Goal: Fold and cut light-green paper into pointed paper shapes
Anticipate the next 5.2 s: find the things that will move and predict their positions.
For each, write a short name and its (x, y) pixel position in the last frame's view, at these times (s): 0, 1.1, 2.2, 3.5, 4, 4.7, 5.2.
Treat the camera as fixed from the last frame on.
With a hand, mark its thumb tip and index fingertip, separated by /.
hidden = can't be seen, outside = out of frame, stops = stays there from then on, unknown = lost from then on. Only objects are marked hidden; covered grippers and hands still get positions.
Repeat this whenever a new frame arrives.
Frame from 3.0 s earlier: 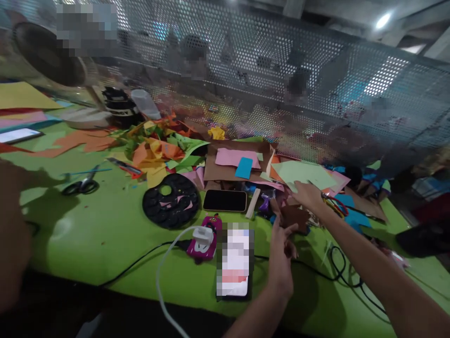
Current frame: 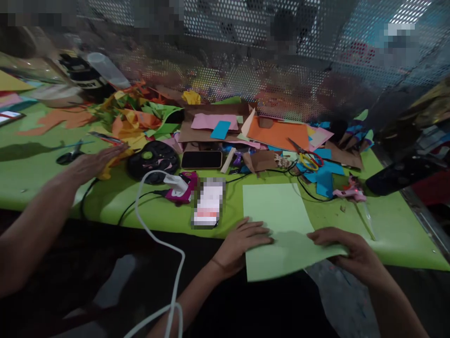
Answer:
light-green paper sheet: (280, 231) (277, 204) (274, 203) stops
left hand: (260, 246)/(272, 241) (252, 217)/(252, 201) (252, 216)/(249, 199) (250, 214)/(248, 199) (250, 214)/(248, 200) (251, 217)/(255, 201) (266, 213)/(265, 198)
right hand: (323, 250)/(316, 240) (299, 203)/(307, 186) (294, 197)/(301, 183) (293, 199)/(291, 184) stops

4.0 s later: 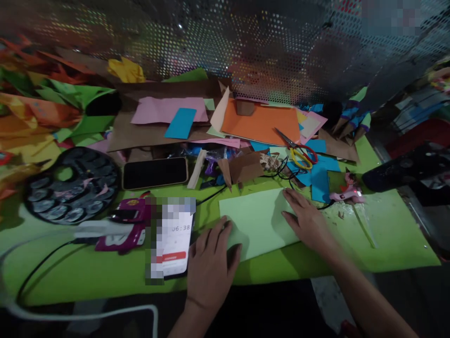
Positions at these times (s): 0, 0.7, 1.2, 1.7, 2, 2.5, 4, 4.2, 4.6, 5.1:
light-green paper sheet: (259, 223) (262, 224) (263, 221) (265, 220) (267, 219) (264, 220) (271, 248) (273, 259) (309, 247) (300, 247)
left hand: (235, 243)/(231, 224) (237, 248)/(240, 226) (255, 238)/(253, 218) (264, 243)/(260, 215) (255, 240)/(259, 215) (264, 243)/(259, 213) (226, 321)/(224, 272) (220, 303)/(224, 255) (245, 260)/(264, 225) (275, 250)/(264, 263)
right hand: (285, 212)/(282, 191) (286, 214)/(283, 194) (285, 213)/(283, 193) (290, 215)/(289, 192) (271, 276)/(264, 242) (302, 268)/(294, 242) (289, 280)/(278, 278) (294, 285)/(282, 288) (344, 247)/(340, 238) (328, 238)/(324, 224)

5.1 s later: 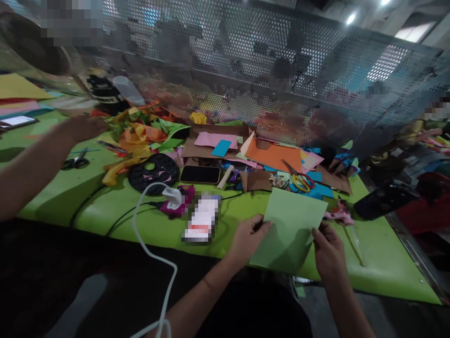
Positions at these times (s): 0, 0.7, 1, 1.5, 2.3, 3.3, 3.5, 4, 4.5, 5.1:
light-green paper sheet: (290, 230) (287, 236) (289, 243) (285, 233) (283, 231) (301, 255) (298, 246) (275, 211) (282, 211) (265, 228)
left hand: (272, 222)/(263, 234) (272, 226)/(259, 236) (275, 232)/(269, 240) (267, 217)/(259, 227) (266, 213)/(261, 221) (295, 207)/(294, 211) (284, 199)/(285, 203) (253, 181)/(252, 189) (242, 225)/(252, 224) (268, 256)/(274, 234)
right hand: (311, 228)/(311, 222) (314, 224)/(321, 204) (297, 215)/(298, 204) (317, 201)/(319, 189) (317, 197)/(312, 204) (294, 213)/(299, 221) (298, 214)/(301, 222) (338, 219)/(333, 219) (319, 228)/(315, 229) (284, 262)/(281, 233)

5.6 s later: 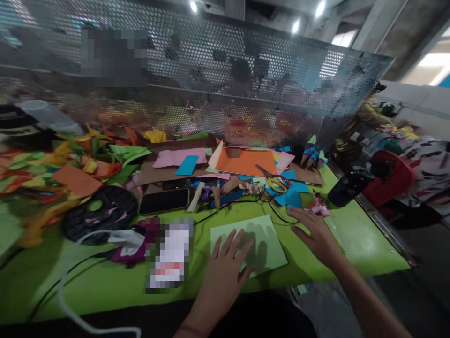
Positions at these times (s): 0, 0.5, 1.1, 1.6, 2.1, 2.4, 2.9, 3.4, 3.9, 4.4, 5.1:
blue utility knife: hidden (233, 197) (233, 197) (231, 193) (310, 220) (322, 255) (324, 264) (323, 265) (324, 272) (318, 277) (311, 282)
left hand: (249, 263)/(253, 242) (256, 266)/(254, 240) (256, 265)/(253, 239) (255, 264)/(255, 239) (256, 252)/(260, 233) (274, 253)/(274, 230) unknown
right hand: (293, 227)/(286, 215) (252, 197)/(241, 187) (237, 186)/(233, 179) (240, 193)/(235, 187) (307, 227)/(303, 212) (330, 263)/(322, 248) (332, 273)/(323, 257) (331, 273)/(321, 257) (332, 281)/(321, 263) (326, 286)/(316, 270) (320, 292)/(310, 273)

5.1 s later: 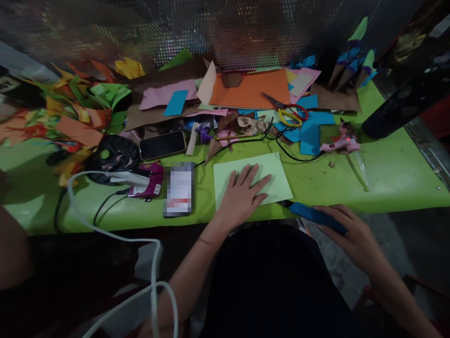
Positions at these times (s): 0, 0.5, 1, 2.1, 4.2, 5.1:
light-green paper sheet: (252, 181) (252, 182) (255, 181) (259, 182) (223, 99) (249, 159)
blue utility knife: (314, 216) (305, 220) (300, 219) (273, 226) hidden hidden
left hand: (264, 193)/(270, 175) (266, 195)/(272, 175) (253, 191)/(259, 173) (246, 191)/(250, 173) (194, 132)/(168, 101) (240, 189)/(254, 175)
right hand: (322, 224)/(315, 209) (309, 228)/(302, 213) (305, 227)/(298, 212) (278, 234)/(271, 220) (252, 88)/(259, 99) (277, 158)/(272, 155)

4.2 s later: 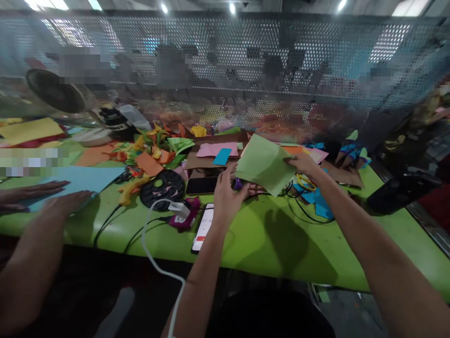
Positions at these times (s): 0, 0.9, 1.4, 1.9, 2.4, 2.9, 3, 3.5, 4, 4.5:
light-green paper sheet: (266, 165) (279, 211) (273, 232) (272, 224) (278, 234) (276, 252) (281, 250) (274, 241) (270, 237) (274, 236)
left hand: (245, 185)/(236, 164) (268, 237)/(283, 226) (267, 255)/(279, 250) (269, 245)/(271, 246) (260, 281)/(278, 263) (245, 261)/(252, 264) (243, 250)/(258, 250) (277, 278)/(286, 258) (270, 249)/(269, 253) (270, 246)/(268, 251)
right hand: (284, 160)/(287, 167) (303, 215)/(296, 211) (318, 268)/(303, 250) (313, 248)/(308, 248) (290, 274)/(285, 275) (306, 299)/(290, 255) (312, 289)/(294, 257) (305, 271)/(294, 260) (311, 251)/(305, 237) (308, 270)/(298, 248)

